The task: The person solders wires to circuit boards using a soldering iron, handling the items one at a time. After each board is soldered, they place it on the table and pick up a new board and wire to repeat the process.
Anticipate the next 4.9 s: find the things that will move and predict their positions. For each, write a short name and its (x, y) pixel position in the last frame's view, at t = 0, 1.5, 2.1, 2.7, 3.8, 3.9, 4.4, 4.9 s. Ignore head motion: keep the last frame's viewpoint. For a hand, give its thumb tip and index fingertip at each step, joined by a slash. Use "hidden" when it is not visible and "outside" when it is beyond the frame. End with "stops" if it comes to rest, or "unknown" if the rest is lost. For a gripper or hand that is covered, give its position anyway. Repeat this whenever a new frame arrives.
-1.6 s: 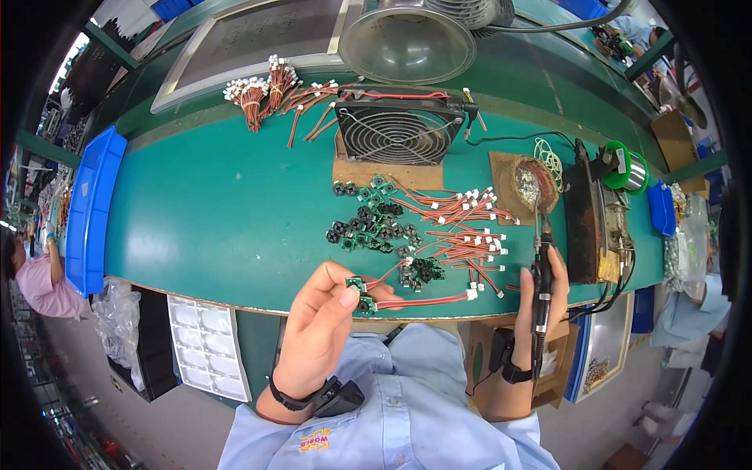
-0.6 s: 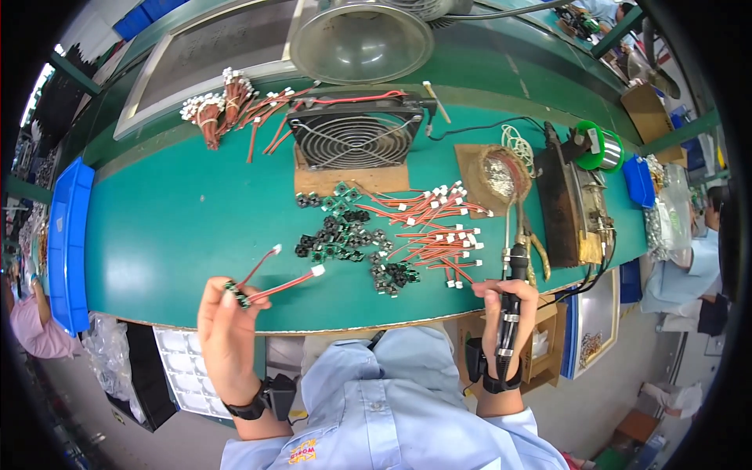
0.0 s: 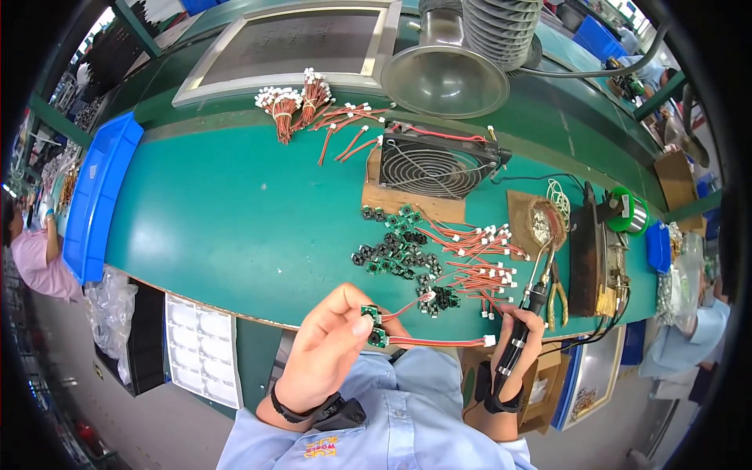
black soldering iron: (525, 317) (528, 310) (524, 325) (468, 337) (483, 325) (478, 325) (465, 329) (463, 330)
green circuit board pair with two red wires: (375, 327) (237, 236) stops
green circuit board pair: hidden hidden hidden hidden (412, 348) (416, 354) (405, 364) (402, 368)
red wire with white connector: hidden hidden (496, 317) (435, 358) (432, 352) (432, 356) (421, 368) (428, 369)
left hand: (363, 315)/(370, 319) (327, 310)/(321, 271) (382, 278)/(387, 251) (424, 362)/(427, 356) (403, 344)/(411, 335) (406, 349)/(419, 339) (401, 353)/(404, 346) (387, 354)/(406, 352)
right hand: (509, 315)/(518, 312) (502, 307)/(517, 306) (493, 331)/(518, 326) (440, 365)/(457, 349) (439, 353)/(473, 329) (437, 357)/(472, 330) (422, 370)/(456, 340) (420, 371)/(454, 341)

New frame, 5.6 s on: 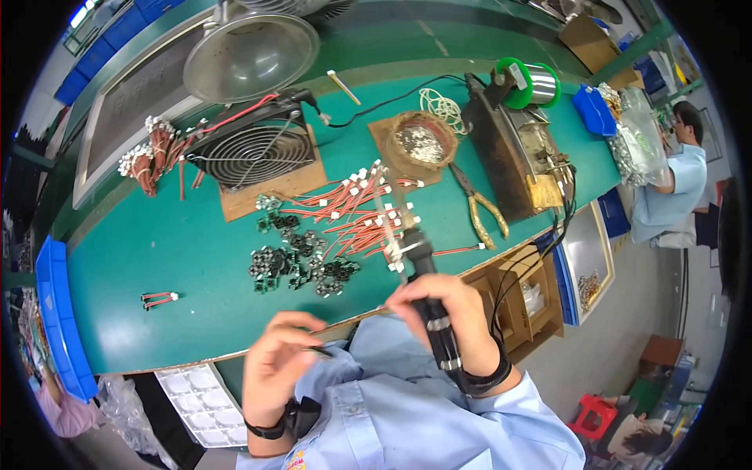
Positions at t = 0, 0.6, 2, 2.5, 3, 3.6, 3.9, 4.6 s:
black soldering iron: (427, 282) (449, 282) (463, 246) (412, 290) (403, 295) (374, 301) (352, 310) (340, 320)
green circuit board pair: (320, 349) (189, 287) (167, 332) (324, 368) (335, 377) (330, 358) (317, 364) (312, 368)
red wire with white connector: (374, 311) (193, 237) hidden hidden hidden hidden hidden hidden
red wire with white connector: (458, 250) hidden hidden (375, 331) (371, 345) (341, 356) (320, 367) (315, 371)
left hand: (312, 359)/(303, 342) (187, 288)/(186, 276) (154, 332)/(154, 323) (317, 372)/(316, 358) (325, 381)/(326, 367) (312, 352)/(330, 339) (297, 355)/(318, 342) (291, 355)/(308, 344)
right hand: (400, 311)/(402, 291) (403, 323)/(421, 304) (449, 266)/(448, 253) (380, 337)/(406, 292) (376, 349)/(401, 305) (350, 357)/(362, 316) (332, 367)/(339, 328) (323, 373)/(324, 335)

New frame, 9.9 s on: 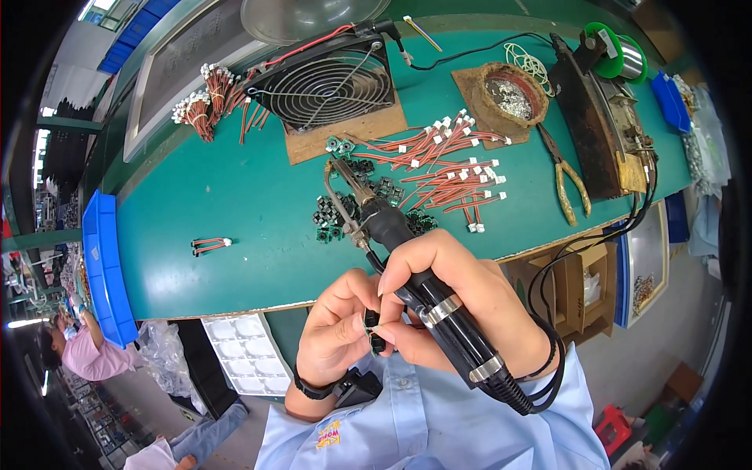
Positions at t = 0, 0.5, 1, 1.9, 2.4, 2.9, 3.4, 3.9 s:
black soldering iron: hidden (424, 254) (516, 239) (514, 223) (552, 236) (450, 279) (458, 271) (457, 270)
green circuit board pair: (374, 330) (377, 335) (224, 223) (342, 302) (400, 314) (407, 326) (400, 320) hidden
red wire with white connector: hidden (365, 296) (236, 171) hidden hidden hidden hidden hidden
red wire with white connector: hidden hidden hidden (485, 216) (455, 271) (421, 315) (409, 297) (420, 301)
left hand: (352, 318)/(370, 302) (370, 340)/(366, 319) (226, 216)/(227, 206) (335, 302)/(334, 289) (386, 315)/(397, 301) (400, 314)/(417, 306) (392, 328)/(398, 310) (399, 327)/(410, 312)

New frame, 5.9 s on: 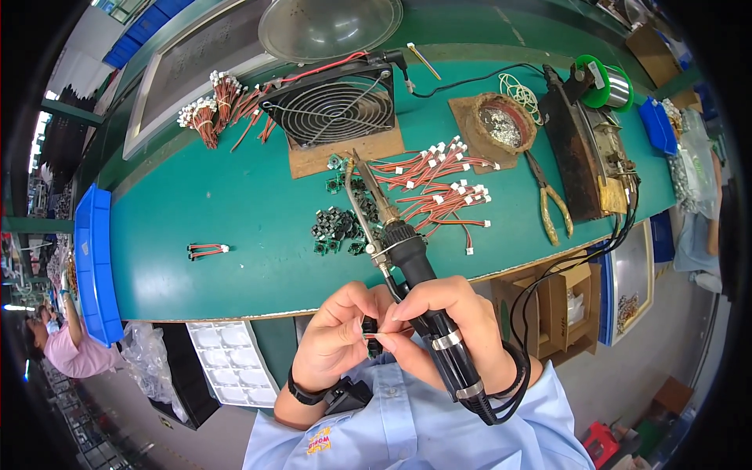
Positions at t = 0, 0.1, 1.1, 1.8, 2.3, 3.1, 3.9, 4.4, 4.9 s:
black soldering iron: (421, 284) (418, 285) hidden (412, 285) (416, 283) (535, 232) (452, 338) stops
green circuit board pair: (371, 336) (371, 338) (372, 340) (372, 340) (374, 340) (361, 298) (355, 270) stops
red wire with white connector: (377, 336) (377, 338) hidden (381, 339) (388, 337) (409, 273) (394, 239) stops
left hand: (351, 323)/(373, 317) (352, 326)/(372, 316) (357, 325)/(368, 318) (356, 322)/(367, 314) (357, 328)/(368, 318) (346, 296)/(347, 290) (345, 271)/(347, 267) (353, 272)/(347, 270) unknown

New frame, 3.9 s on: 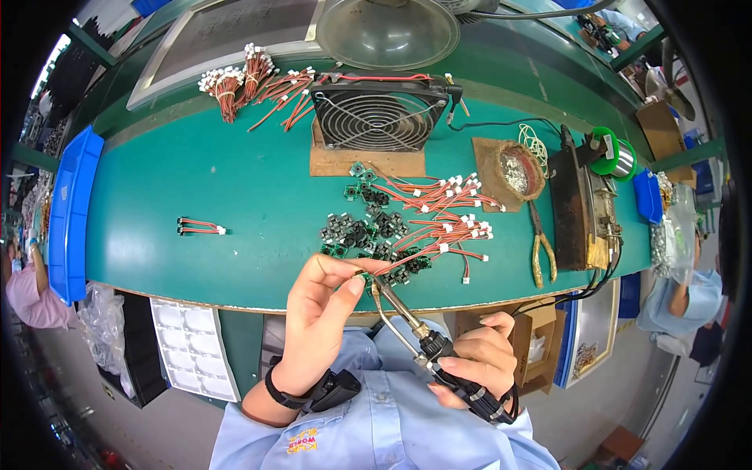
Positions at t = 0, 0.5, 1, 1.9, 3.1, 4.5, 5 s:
black soldering iron: (444, 357) (448, 356) (449, 357) (490, 336) (477, 251) (520, 257) (514, 300)
green circuit board pair: (369, 280) (370, 284) (370, 285) (370, 288) (349, 307) (379, 338) (401, 348)
red wire with white connector: (412, 257) (412, 257) (411, 259) (410, 262) (390, 282) (405, 342) (420, 364)
red wire with white connector: hidden hidden hidden hidden hidden (472, 250) (437, 337)
right hand: (429, 381)/(437, 363) (431, 380)/(441, 361) (432, 380)/(439, 362) (470, 359)/(497, 330) (453, 255)/(466, 240) (505, 262)/(513, 247) (471, 340)/(513, 314)

